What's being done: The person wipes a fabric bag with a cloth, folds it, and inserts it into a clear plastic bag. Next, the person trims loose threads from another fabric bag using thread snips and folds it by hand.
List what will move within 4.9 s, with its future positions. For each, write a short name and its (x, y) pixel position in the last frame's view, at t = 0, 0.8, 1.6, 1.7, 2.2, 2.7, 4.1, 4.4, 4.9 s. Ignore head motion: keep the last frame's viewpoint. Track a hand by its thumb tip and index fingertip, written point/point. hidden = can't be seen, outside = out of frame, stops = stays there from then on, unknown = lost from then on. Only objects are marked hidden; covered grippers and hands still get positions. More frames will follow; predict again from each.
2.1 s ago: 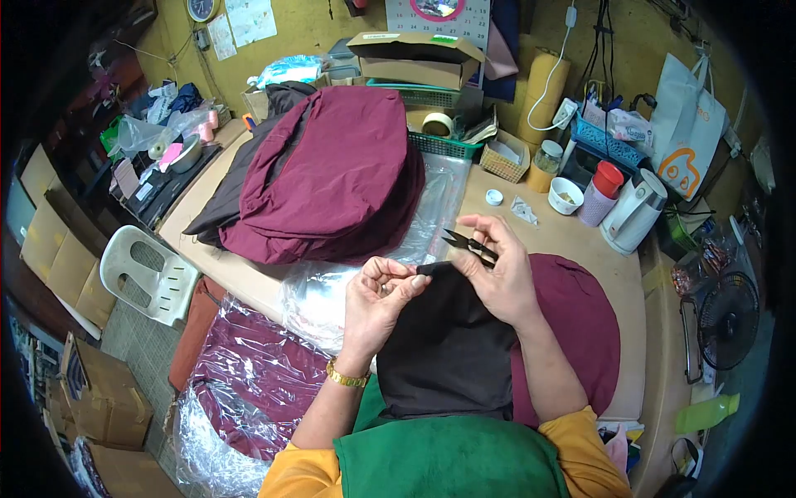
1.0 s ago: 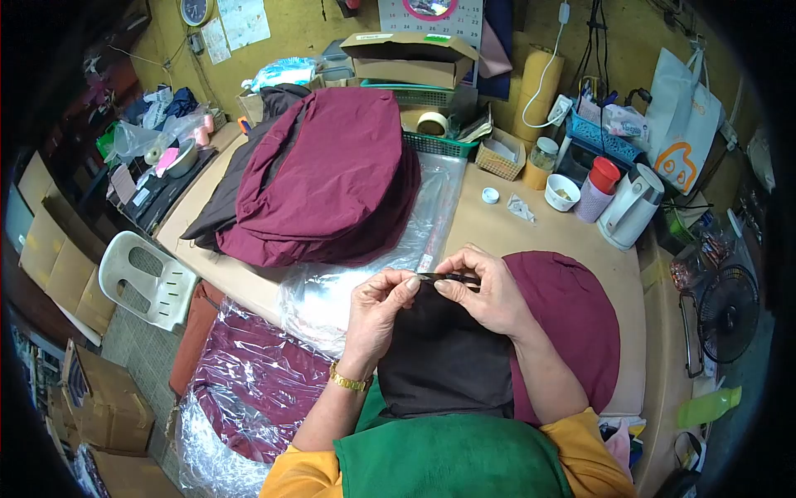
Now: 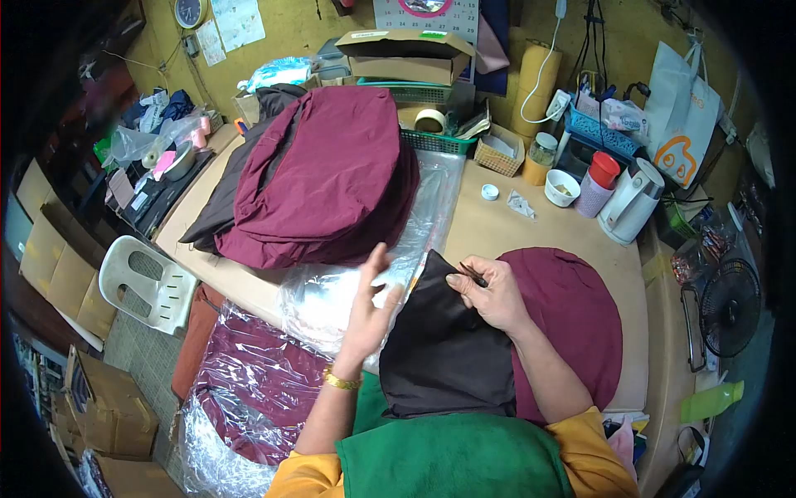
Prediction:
maroon fabric bag with black lining: (498, 339) (506, 288) (504, 287) (508, 288) (502, 281) (502, 281) (472, 285) (459, 307) (464, 314)
black thread snips: (474, 275) (487, 291) (500, 293) (506, 290) (455, 331) (425, 343) (568, 312) (523, 289) (523, 285)
left hand: (398, 281)/(393, 263) (392, 298)/(380, 316) (415, 346)/(393, 342) (410, 368)/(391, 371) (389, 338)/(393, 340) (383, 338)/(396, 340) (476, 307)/(472, 301) (485, 429)/(482, 414) (418, 352)/(426, 342)
right hand: (449, 277)/(458, 287) (498, 300)/(481, 274) (511, 298)/(493, 275) (515, 296)/(497, 273) (438, 337)/(444, 320) (430, 349)/(433, 334) (523, 299)/(524, 294) (517, 291)/(513, 280) (514, 287)/(514, 278)

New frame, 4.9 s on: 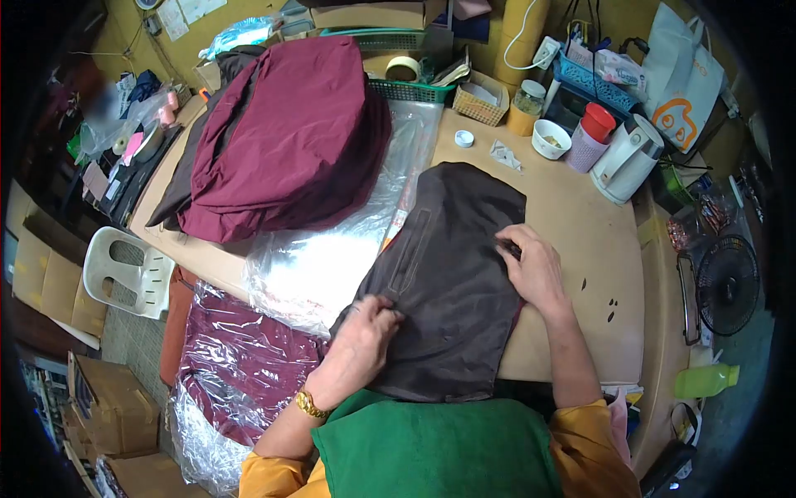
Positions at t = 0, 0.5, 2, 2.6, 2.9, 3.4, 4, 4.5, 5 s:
maroon fabric bag with black lining: (442, 280) (442, 275) (431, 277) (442, 277) (420, 283) (451, 207) (439, 260) (441, 258) (469, 294)
black thread snips: (509, 248) (461, 259) (424, 289) (553, 211) stops
left hand: (391, 326)/(399, 314) (409, 302)/(391, 286) (345, 266)/(349, 276) (388, 368)/(395, 336) (331, 302)/(347, 302) (379, 321)/(349, 264) (346, 320)/(350, 301) (464, 276)/(442, 259) (508, 256)/(513, 229)
right hand: (499, 248)/(499, 238) (443, 252)/(439, 263) (408, 288)/(422, 280) (507, 213)/(516, 209) (467, 262)/(472, 196) (431, 27)/(427, 18) (542, 298)/(543, 295) (530, 316)/(532, 309) (523, 285)/(502, 265)

